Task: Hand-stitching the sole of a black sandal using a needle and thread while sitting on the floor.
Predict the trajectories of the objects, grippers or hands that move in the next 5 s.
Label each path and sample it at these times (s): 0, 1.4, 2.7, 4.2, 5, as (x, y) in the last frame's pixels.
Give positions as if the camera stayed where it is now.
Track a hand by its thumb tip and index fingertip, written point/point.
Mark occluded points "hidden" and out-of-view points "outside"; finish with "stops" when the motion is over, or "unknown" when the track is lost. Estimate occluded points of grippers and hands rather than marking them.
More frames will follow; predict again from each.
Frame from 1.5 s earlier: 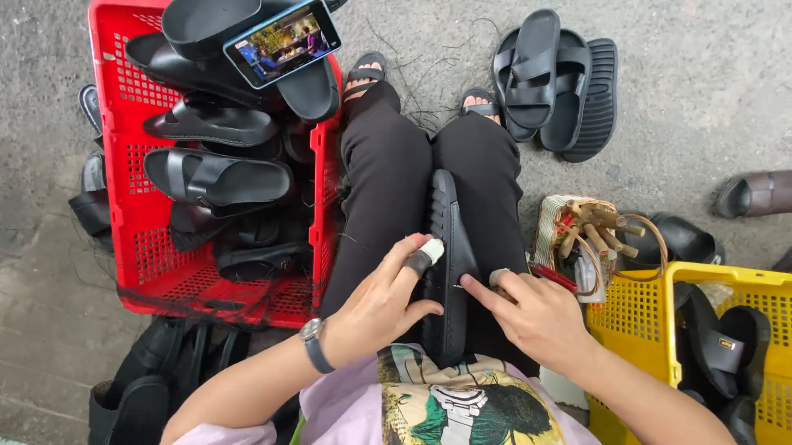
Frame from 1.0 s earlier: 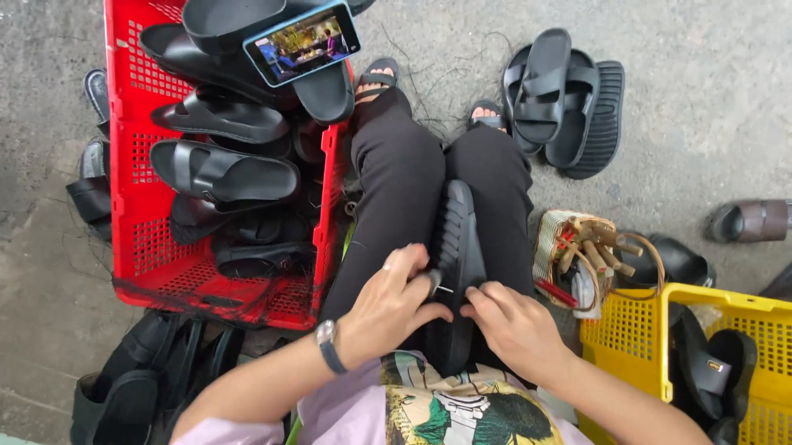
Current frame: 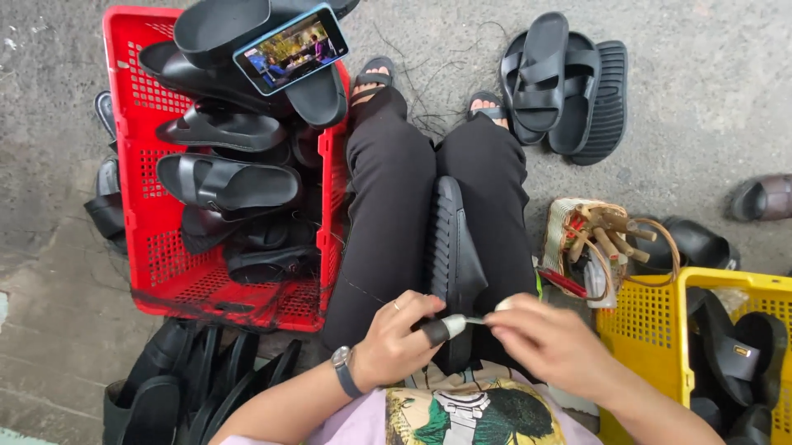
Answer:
stitching awl with wooden handle: (493, 323) (625, 272) (497, 289) (500, 308) (648, 242)
black sewing thread: (371, 294) (511, 289) (370, 254) (372, 285) (510, 277)
left hand: (445, 319)/(449, 318) (469, 335)/(428, 324) (447, 307)/(429, 257) (455, 298)/(452, 306) (458, 319)/(420, 313)
right hand: (499, 333)/(486, 324) (658, 277)/(645, 278) (502, 295)/(469, 278) (509, 319)/(492, 303) (618, 271)/(618, 251)

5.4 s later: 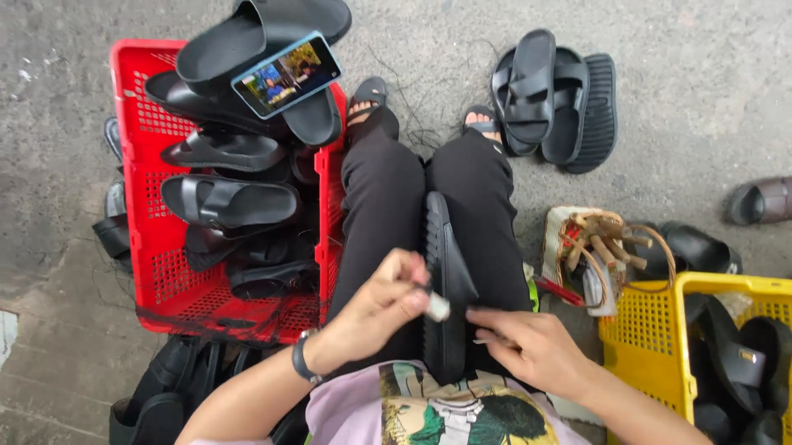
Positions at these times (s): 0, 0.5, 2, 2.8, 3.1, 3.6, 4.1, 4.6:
stitching awl with wooden handle: (495, 335) (489, 293) (531, 302) (488, 301) (507, 318) (488, 286) (457, 282) (465, 286)
black sewing thread: (427, 294) (398, 255) (477, 296) (425, 307) (447, 239) (411, 269) (360, 250) (423, 279)
left hand: (426, 299)/(449, 306) (366, 209)/(347, 204) (453, 305)/(439, 300) (431, 319)/(413, 323) (432, 202)/(428, 238) (362, 243)/(359, 199) (445, 291)/(417, 270) (418, 294)/(418, 286)
right hand: (482, 334)/(472, 298) (488, 303)/(459, 283) (536, 324)/(500, 297) (475, 328)/(472, 276) (481, 311)/(468, 303) (494, 285)/(458, 273) (465, 286)/(451, 271) (458, 299)/(457, 276)

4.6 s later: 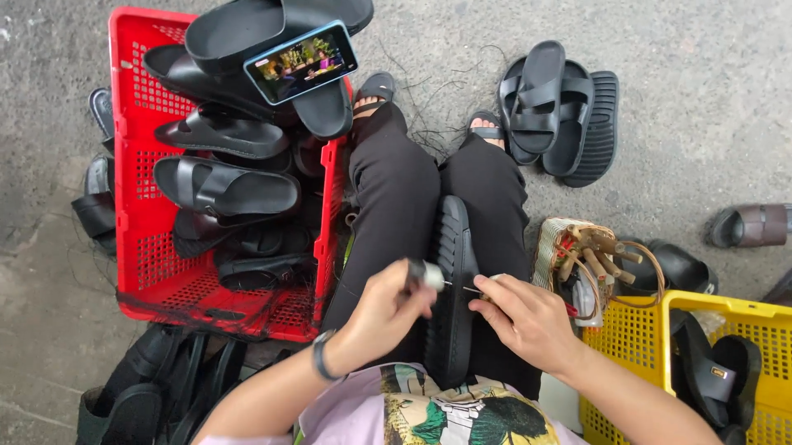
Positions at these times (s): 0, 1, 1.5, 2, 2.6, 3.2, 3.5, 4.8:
stitching awl with wooden handle: (483, 293) (549, 293) (516, 308) (505, 285) (472, 283) (535, 289) (498, 293) (507, 276)
black sewing thread: (443, 283) (504, 282) (467, 235) (438, 265) (434, 273) (487, 279) (377, 271) (431, 243)
left hand: (437, 297)/(437, 290) (459, 322)/(417, 296) (465, 171)/(464, 203) (426, 262)/(423, 238) (454, 303)/(417, 295) (474, 299)/(453, 279) (461, 302)/(450, 315) (391, 199)/(401, 179)
right hand: (474, 306)/(476, 282) (558, 302)/(544, 278) (495, 301)/(481, 291) (506, 288)/(475, 271) (473, 290)/(476, 279) (532, 304)/(496, 279) (505, 304)/(498, 293) (507, 282)/(478, 262)

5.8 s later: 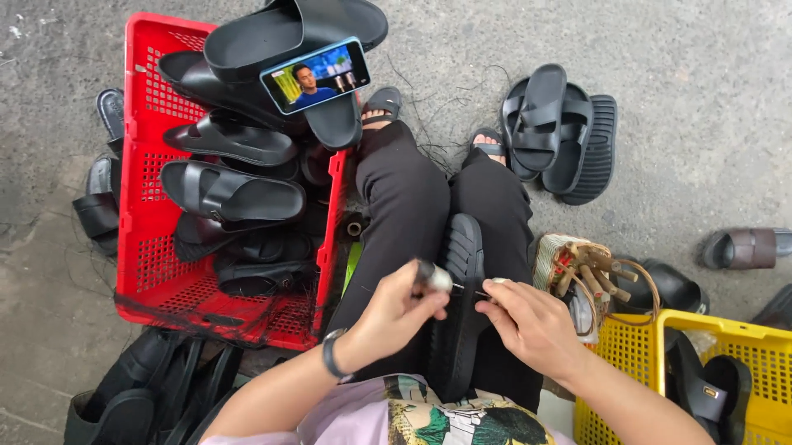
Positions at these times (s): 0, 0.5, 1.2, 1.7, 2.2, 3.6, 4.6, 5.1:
black sandal with ridged sole: (459, 307) (468, 301) (468, 303) (471, 291) (470, 297) (478, 288) (468, 306) (478, 293)
stitching awl with wooden handle: (485, 294) (577, 301) (512, 314) (519, 298) (517, 283) (505, 295) (516, 317) (526, 290)
black sewing thread: (450, 286) (513, 293) (454, 301) (466, 222) (397, 241) (398, 267) (448, 305) (468, 224)
left hand: (448, 301)/(448, 292) (480, 300)/(464, 299) (469, 318)/(446, 310) (452, 112)/(473, 147) (468, 295)/(450, 265) (478, 306)/(473, 311) (471, 315)/(434, 301) (446, 121)/(471, 151)
right hand: (479, 308)/(485, 285) (573, 318)/(534, 295) (499, 331)/(494, 282) (495, 287)/(483, 282) (521, 289)/(486, 269) (524, 308)/(506, 299) (501, 321)/(496, 282) (505, 279)/(490, 278)

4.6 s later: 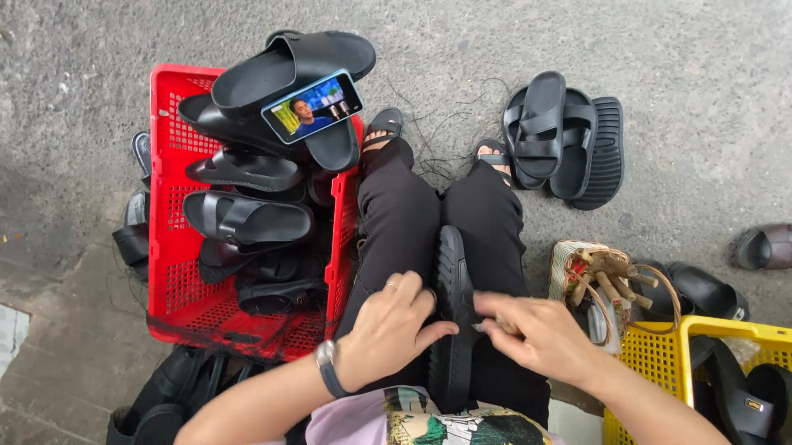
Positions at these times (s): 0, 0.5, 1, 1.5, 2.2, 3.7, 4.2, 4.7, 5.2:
black sandal with ridged sole: (453, 315) (459, 302) (454, 310) (453, 311) (456, 315) (454, 308) (450, 317) (453, 311) (452, 293)
stitching awl with wooden handle: (501, 325) (506, 297) (496, 286) (472, 284) (554, 273) (486, 298) (492, 290) (569, 287) (519, 298)
black sewing thread: (433, 315) (442, 235) (374, 251) (435, 274) (492, 279) (375, 285) (372, 286) (489, 270) (449, 216)
left hand: (455, 324)/(419, 311) (414, 140)/(441, 166) (452, 295)/(426, 279) (454, 294)/(416, 281) (471, 297)/(452, 281) (467, 321)/(440, 324) (458, 322)/(438, 328) (462, 318)/(421, 302) (444, 161)/(455, 188)
right hand: (487, 330)/(480, 291) (486, 288)/(470, 287) (504, 293)/(466, 276) (477, 289)/(467, 278) (542, 306)/(503, 278) (492, 309)/(488, 296) (498, 302)/(487, 286) (555, 318)/(535, 318) (492, 292)/(481, 285)

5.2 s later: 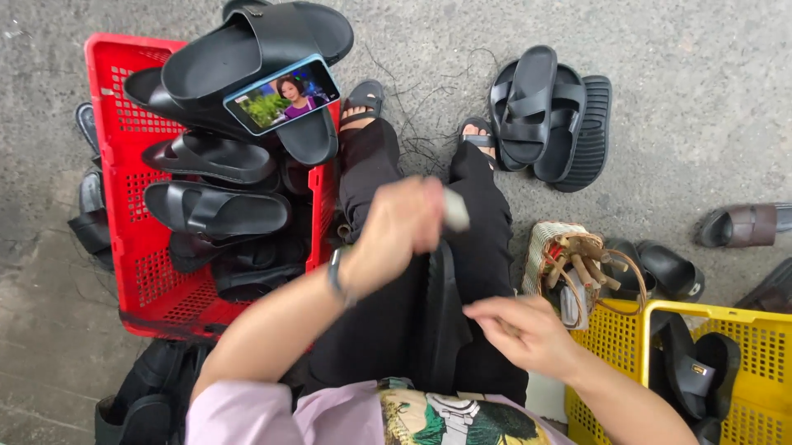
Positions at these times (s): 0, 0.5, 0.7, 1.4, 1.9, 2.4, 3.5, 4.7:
stitching awl with wooden handle: (505, 326) (487, 295) (484, 294) (463, 297) (499, 318) (486, 329) (493, 289) (464, 293)
black sewing thread: (439, 260) (415, 277) (356, 268) (419, 294) (434, 304) (369, 299) (406, 267) (430, 287)
left hand: (435, 203)/(446, 226) (401, 276)/(396, 259) (436, 310)/(425, 270) (437, 319)/(404, 314) (443, 324)/(423, 301) (436, 330)/(434, 341) (356, 220)/(354, 195) (433, 304)/(418, 287)
right hand: (479, 319)/(468, 312) (492, 296)/(459, 284) (487, 294)/(454, 285) (466, 308)/(465, 292) (502, 321)/(469, 300) (505, 328)/(495, 319) (492, 294)/(463, 279) (469, 305)/(459, 285)

